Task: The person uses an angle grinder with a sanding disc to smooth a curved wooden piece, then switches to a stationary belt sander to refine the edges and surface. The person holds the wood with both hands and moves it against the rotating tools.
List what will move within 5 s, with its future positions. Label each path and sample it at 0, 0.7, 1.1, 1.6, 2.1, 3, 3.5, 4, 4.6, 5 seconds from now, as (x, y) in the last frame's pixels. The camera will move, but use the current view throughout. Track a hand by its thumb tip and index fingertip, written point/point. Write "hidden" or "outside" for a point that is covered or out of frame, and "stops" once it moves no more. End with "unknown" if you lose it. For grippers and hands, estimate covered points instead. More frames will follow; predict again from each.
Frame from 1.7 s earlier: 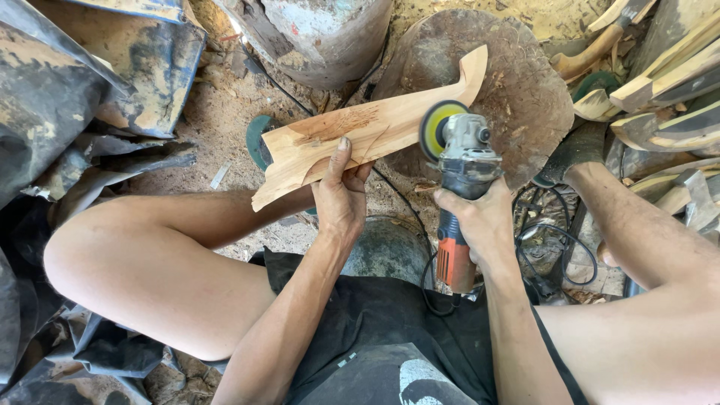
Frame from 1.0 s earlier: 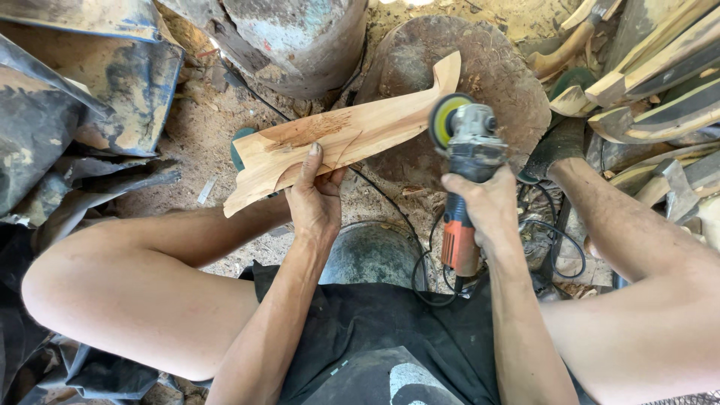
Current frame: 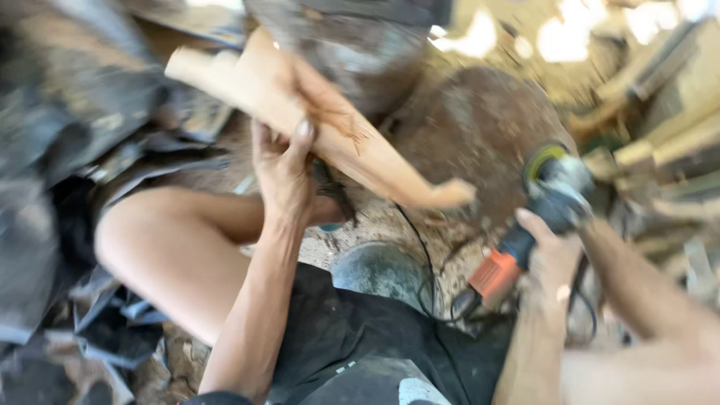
curved carved wooden sheath: (321, 121) (435, 165) (460, 156) (447, 162) (447, 162) (489, 135) outside (151, 48) (136, 76) (225, 65)
orange and black angle grinder: (538, 219) (555, 247) (585, 251) (579, 232) (566, 201) (555, 164) (525, 166) (518, 159) (520, 165) (514, 174)
left hand: (305, 126)/(288, 105) (429, 151)/(439, 149) (488, 125)/(491, 113) (495, 305)/(516, 255) (516, 270)/(513, 212) (423, 190)/(430, 179) (307, 120)/(280, 58) (253, 97)/(243, 75) (241, 128)/(237, 106) (254, 116)/(256, 75)
right hand: (522, 212)/(544, 202) (550, 224)/(554, 221) (572, 232)/(581, 226) (573, 222)/(554, 211) (554, 198)/(544, 192) (555, 154)/(529, 157) (500, 169)/(520, 154) (497, 171)/(523, 159) (498, 186)/(526, 172) (522, 176)/(555, 156)

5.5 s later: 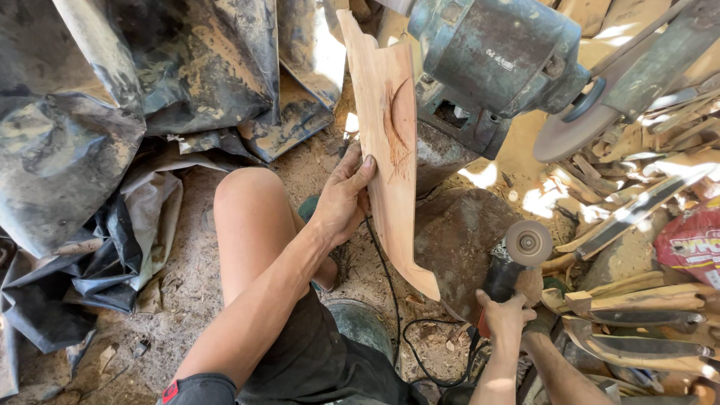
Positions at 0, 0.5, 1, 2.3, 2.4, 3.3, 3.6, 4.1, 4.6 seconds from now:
curved carved wooden sheath: (389, 152) (388, 163) (449, 257) (549, 294) (548, 292) (546, 285) (549, 291) (551, 313) (543, 315)
orange and black angle grinder: (504, 275) (507, 274) (487, 285) (581, 385) (580, 386) (588, 381) stops
left hand: (368, 158)/(378, 137) (368, 158)/(390, 155) (422, 258)/(430, 248) (553, 289)/(539, 276) (555, 293)/(534, 273) (535, 287)/(519, 267) (526, 306)/(518, 274) (515, 332)/(514, 297) (532, 324)/(521, 299)
right hand: (479, 292)/(522, 295) (473, 285)/(521, 291) (481, 287)/(507, 287) (588, 350)/(608, 391) (586, 349)/(604, 390) (556, 312)/(563, 301) (549, 313)/(554, 300) (543, 338)/(551, 323) (544, 336)/(551, 321)

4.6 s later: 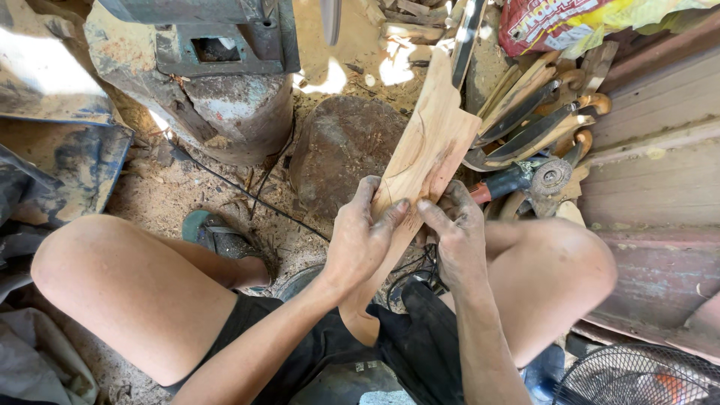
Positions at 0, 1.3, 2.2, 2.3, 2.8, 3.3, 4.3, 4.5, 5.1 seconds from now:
curved carved wooden sheath: (412, 186) outside outside outside outside (48, 125) (177, 143) (180, 130) (185, 107)
blue-green bench sander with drum and disc: (208, 16) outside outside outside outside outside stops
left hand: (405, 202)/(388, 185) outside outside outside (32, 9)/(35, 15) outside (58, 88)/(78, 71) (64, 68)/(73, 51) (30, 60)/(47, 39)
right hand: (424, 202)/(426, 182) (270, 17)/(300, 42) (297, 3)/(309, 17) outside/(309, 7) outside (185, 127)/(189, 137) (149, 142)/(154, 116) (144, 123)/(146, 105) (158, 97)/(165, 95)

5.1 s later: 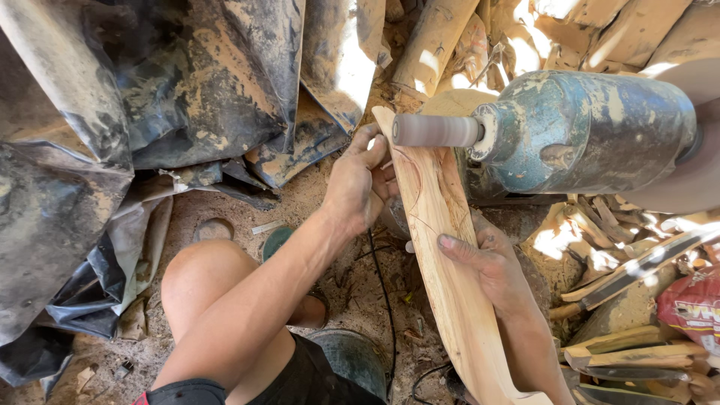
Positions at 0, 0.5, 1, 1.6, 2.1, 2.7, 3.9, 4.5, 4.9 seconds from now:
curved carved wooden sheath: (447, 253) (456, 246) (463, 247) (477, 246) (467, 245) (456, 241) (434, 268) (436, 244) (451, 242)
left hand: (378, 137)/(396, 126) (374, 100)/(392, 115) (374, 105)/(391, 121) (386, 102)/(400, 122) (379, 104)/(397, 125) (363, 101)/(382, 122) (376, 127)/(393, 145) (365, 92)/(381, 116) (379, 96)/(396, 122)
right hand: (442, 239)/(431, 220) (452, 233)/(438, 216) (464, 234)/(449, 212) (479, 234)/(459, 228) (468, 236)/(451, 227) (455, 234)/(440, 217) (424, 253)/(422, 222) (423, 204)/(404, 180) (444, 209)/(422, 184)

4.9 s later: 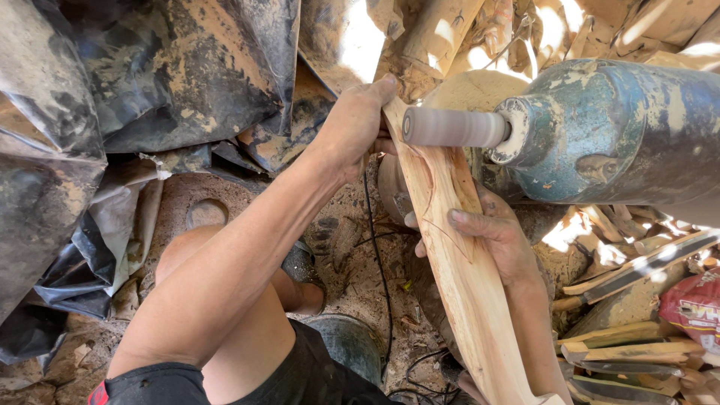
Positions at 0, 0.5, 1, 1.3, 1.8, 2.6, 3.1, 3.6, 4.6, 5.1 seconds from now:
curved carved wooden sheath: (459, 250) (459, 250) (451, 247) (441, 249) (462, 251) (471, 246) (484, 246) (454, 243) (437, 247) (443, 247)
left hand: (387, 78)/(405, 110) (383, 80)/(401, 112) (371, 80)/(391, 106) (362, 82)/(377, 101) (378, 85)/(397, 112) (379, 83)/(402, 110) (401, 84)/(418, 114) (364, 83)/(385, 106) (352, 87)/(374, 108) (357, 86)/(377, 108)
right hand: (454, 216)/(430, 182) (453, 214)/(431, 184) (441, 214)/(419, 181) (429, 213)/(416, 183) (453, 215)/(433, 186) (461, 217)/(438, 189) (475, 217)/(449, 195) (444, 213)/(426, 182) (427, 219)/(408, 189) (432, 217)/(412, 188)

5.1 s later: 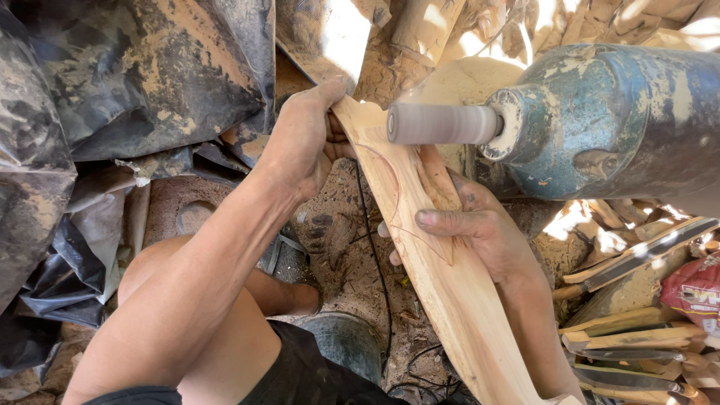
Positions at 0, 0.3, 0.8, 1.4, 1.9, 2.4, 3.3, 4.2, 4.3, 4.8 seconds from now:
curved carved wooden sheath: (434, 247) (443, 247) (448, 247) (473, 244) (489, 243) (478, 242) (471, 240) (466, 243) (470, 242) (442, 242)
left hand: (338, 80)/(360, 103) (342, 81)/(364, 106) (337, 82)/(361, 104) (360, 83)/(383, 111) (373, 87)/(398, 107) (366, 84)/(392, 106) (369, 79)/(391, 104) (358, 84)/(382, 106) (362, 83)/(383, 105) (330, 83)/(358, 103)
right hand: (421, 218)/(401, 185) (426, 219)/(407, 186) (431, 218)/(410, 186) (460, 212)/(437, 187) (480, 214)/(451, 191) (474, 212)/(445, 188) (460, 211)/(437, 186) (453, 213)/(434, 183) (457, 210)/(430, 182) (426, 215)/(403, 188)

